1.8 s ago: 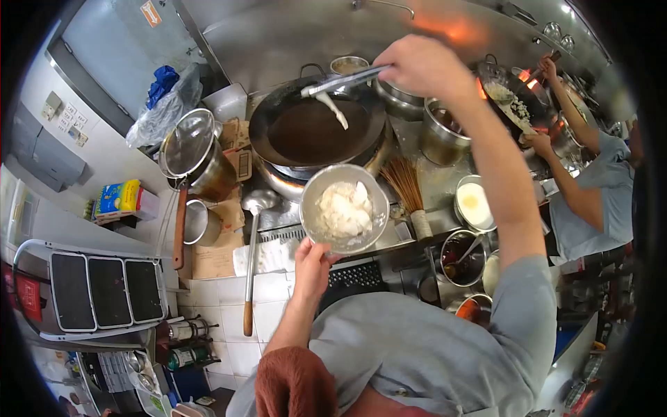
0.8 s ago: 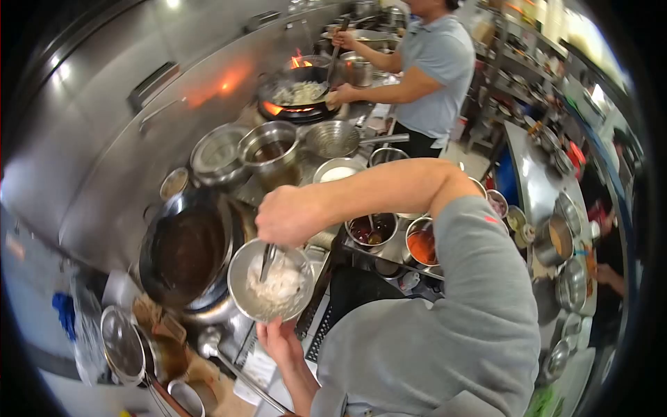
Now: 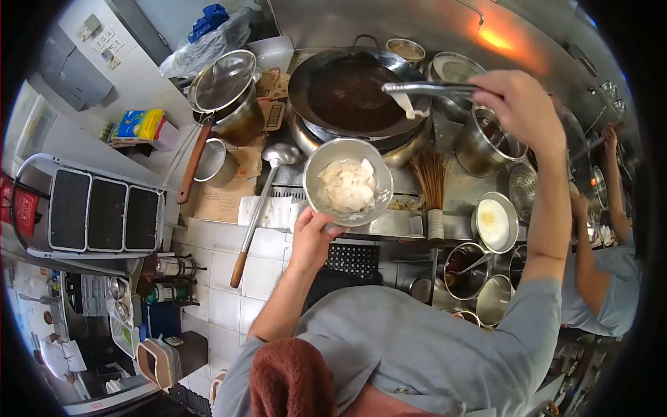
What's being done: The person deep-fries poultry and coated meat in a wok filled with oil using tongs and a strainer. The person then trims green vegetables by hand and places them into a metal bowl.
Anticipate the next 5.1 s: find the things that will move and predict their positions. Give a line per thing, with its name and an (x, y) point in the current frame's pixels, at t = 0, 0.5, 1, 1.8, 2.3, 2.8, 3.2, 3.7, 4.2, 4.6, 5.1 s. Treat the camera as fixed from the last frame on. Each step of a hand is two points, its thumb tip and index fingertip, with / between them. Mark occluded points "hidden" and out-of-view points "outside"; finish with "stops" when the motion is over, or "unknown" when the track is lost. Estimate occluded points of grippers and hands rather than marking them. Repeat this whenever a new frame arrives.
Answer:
metal tongs: (432, 89) (379, 64) (325, 148) (346, 137) (378, 57) (361, 67) (339, 94) (333, 85) (359, 90) (312, 129) (377, 44)
steel batter bowl: (348, 182) (294, 194) (309, 184) (309, 157) (302, 156) (278, 165) (296, 162) (287, 165) (282, 174) (277, 171) (302, 159)
battered meat strip: (404, 102) (349, 109) hidden hidden hidden hidden hidden hidden hidden hidden hidden
battered meat strip: hidden hidden hidden (305, 149) (342, 83) hidden hidden hidden hidden hidden hidden
battered meat strip: hidden hidden hidden hidden hidden hidden hidden (289, 121) (335, 109) hidden hidden
left hand: (328, 215)/(330, 204) (276, 226)/(281, 216) (283, 216)/(286, 208) (294, 192)/(294, 190) (286, 187)/(290, 176) (266, 198)/(268, 193) (283, 196)/(281, 198) (275, 196)/(278, 191) (268, 210)/(271, 192) (258, 207)/(256, 207) (286, 191)/(288, 186)
right hand: (479, 98)/(474, 86) (407, 80)/(414, 76) (359, 145)/(364, 137) (381, 134)/(381, 123) (414, 56)/(414, 50) (391, 71)/(395, 64) (374, 86)/(374, 74) (371, 76)/(369, 65) (384, 88)/(384, 82) (343, 131)/(340, 109) (417, 34)/(416, 22)

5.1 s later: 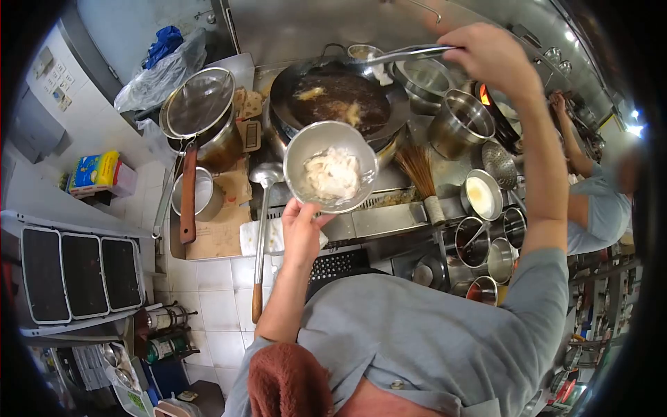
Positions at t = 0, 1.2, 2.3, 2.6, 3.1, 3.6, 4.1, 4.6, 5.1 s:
metal tongs: (413, 53) (407, 65) (402, 54) (391, 109) (349, 156) (403, 47) (395, 103) (385, 55) (372, 139)
steel batter bowl: (330, 167) (314, 175) (316, 172) (301, 177) (328, 181) (316, 165) (275, 188) (272, 201) (300, 183)
battered meat strip: hidden hidden (358, 73) (374, 122) hidden hidden hidden hidden hidden
battered meat strip: hidden hidden hidden hidden hidden (341, 76) (372, 124) hidden hidden
left hand: (318, 203)/(319, 197) (299, 211)/(301, 201) (301, 208)/(304, 196) (288, 215)/(289, 202) (309, 220)/(305, 222) (300, 199)/(303, 188) (265, 226)/(264, 210) (260, 238)/(262, 226) (288, 218)/(289, 214)
right hand: (451, 48)/(447, 37) (438, 66)/(438, 60) (447, 52)/(442, 43) (410, 106)/(410, 101) (384, 149)/(385, 143) (444, 53)/(442, 41) (419, 97)/(416, 94) (421, 66)/(420, 56) (415, 133)/(415, 125)

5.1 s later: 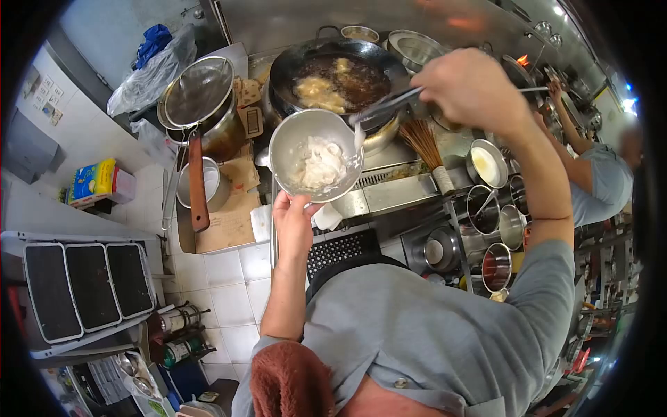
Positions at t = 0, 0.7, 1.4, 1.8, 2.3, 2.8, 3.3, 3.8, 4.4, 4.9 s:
metal tongs: (390, 103) (395, 38) (422, 31) (390, 101) (396, 97) (423, 23) (402, 74) (417, 139) (441, 41) (412, 47)
steel batter bowl: (316, 156) (302, 155) (339, 128) (343, 122) (345, 119) (346, 111) (332, 141) (370, 144) (378, 145) (341, 178)
battered meat strip: hidden hidden hidden hidden hidden (384, 49) (392, 89) hidden hidden hidden
left hand: (306, 193)/(306, 189) (292, 193)/(292, 186) (328, 165)/(325, 164) (335, 157)/(335, 151) (334, 154)/(334, 148) (338, 147)/(337, 141) (321, 180)/(320, 175) (352, 182)/(351, 181) (369, 179)/(367, 168) (335, 219)/(333, 209)
right hand: (430, 96)/(430, 88) (420, 45)/(422, 38) (459, 35)/(455, 26) (422, 95)/(418, 89) (427, 90)/(423, 81) (463, 23)/(456, 13) (416, 69)/(417, 66) (452, 143)/(448, 132) (473, 46)/(467, 41) (442, 53)/(438, 47)

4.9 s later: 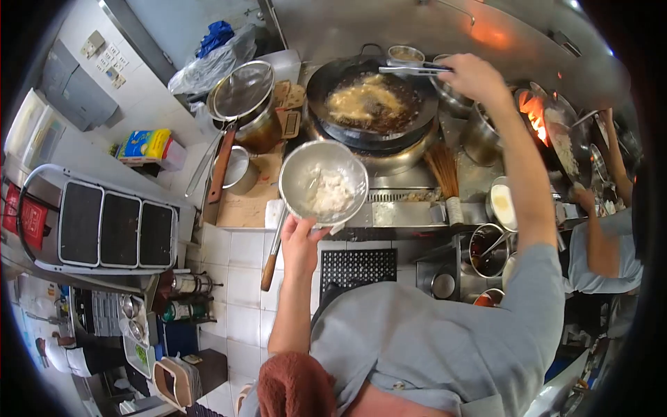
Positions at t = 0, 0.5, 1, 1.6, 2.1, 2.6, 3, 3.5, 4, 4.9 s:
metal tongs: (415, 69) (400, 131) (390, 124) (402, 100) (365, 143) (414, 58) (420, 102) (372, 161) (376, 153) (386, 82)
steel batter bowl: (324, 183) (340, 169) (342, 148) (326, 149) (317, 166) (335, 143) (313, 150) (345, 166) (347, 150) (311, 164)
battered meat strip: hidden hidden (353, 142) (382, 114) hidden hidden hidden hidden hidden hidden
left hand: (311, 217)/(312, 209) (323, 198)/(321, 199) (325, 181)/(327, 176) (314, 180)/(315, 171) (302, 200)/(296, 202) (325, 173)/(321, 177) (302, 181)/(299, 185) (322, 195)/(322, 193) (331, 182)/(330, 179) (300, 190)/(297, 195)
right hand: (444, 76)/(444, 70) (440, 134)/(440, 123) (424, 122)/(423, 114) (426, 99)/(428, 94) (400, 146)/(396, 128) (455, 63)/(454, 55) (436, 102)/(440, 100) (409, 157)/(411, 148) (408, 150)/(409, 142) (412, 91)/(415, 82)

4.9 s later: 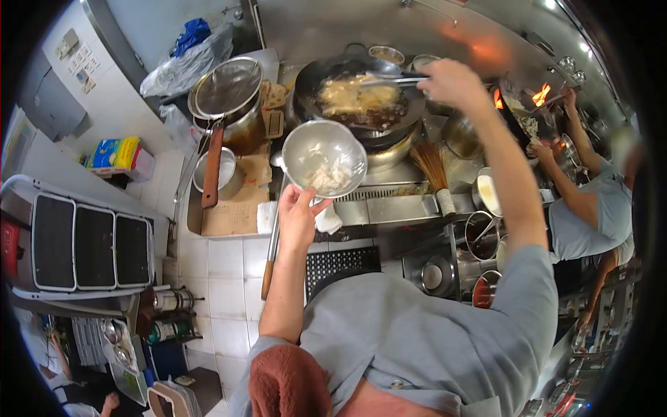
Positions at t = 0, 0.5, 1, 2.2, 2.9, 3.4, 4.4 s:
metal tongs: (398, 79) (408, 123) (412, 86) (427, 107) (391, 78) (421, 114) (403, 164)
steel batter bowl: (324, 160) (361, 148) (334, 148) (366, 154) (308, 164) (361, 145) (361, 159)
battered meat strip: hidden (366, 145) (385, 100) hidden hidden hidden hidden
left hand: (312, 187)/(310, 192) (344, 180)/(345, 177) (322, 174)/(322, 169) (349, 184)/(346, 184) (299, 196)/(298, 194) (347, 176)/(345, 176) (343, 197)/(342, 199)
right hand: (424, 88)/(425, 81) (448, 119)/(444, 109) (437, 84)/(437, 82) (472, 116)/(471, 103) (418, 89)/(422, 82) (461, 120)/(460, 109) (434, 170)/(434, 154)

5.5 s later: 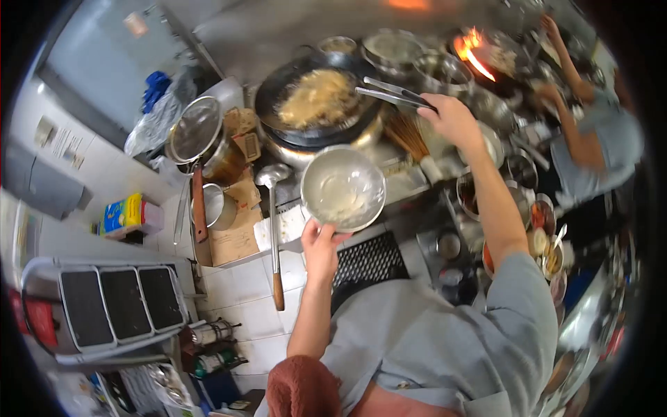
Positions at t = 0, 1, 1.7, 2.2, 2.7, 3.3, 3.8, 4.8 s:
metal tongs: (396, 95) outside (466, 370) (217, 233) (183, 211) hidden hidden hidden
steel batter bowl: (343, 190) (473, 410) outside outside outside hidden hidden hidden
mesh strainer with wooden handle: (195, 129) (195, 129) (195, 129) (195, 129) (195, 129) (194, 131) (194, 130) (218, 95)
flat skimmer with metal handle: (189, 141) (189, 141) (189, 141) (189, 141) (189, 141) (188, 142) (190, 146) (299, 54)
left hand: (333, 221)/(331, 222) (465, 410)/(470, 408) (467, 376)/(464, 373) (230, 252)/(226, 251) (196, 234)/(201, 226) (178, 212)/(195, 209) (198, 207)/(202, 209) (217, 202)/(221, 197)
right hand: (421, 111)/(423, 97) outside (438, 392)/(469, 378) (396, 351)/(405, 335) (374, 312)/(380, 298) (319, 294)/(317, 282) (198, 215)/(204, 213) (360, 116)/(355, 103)

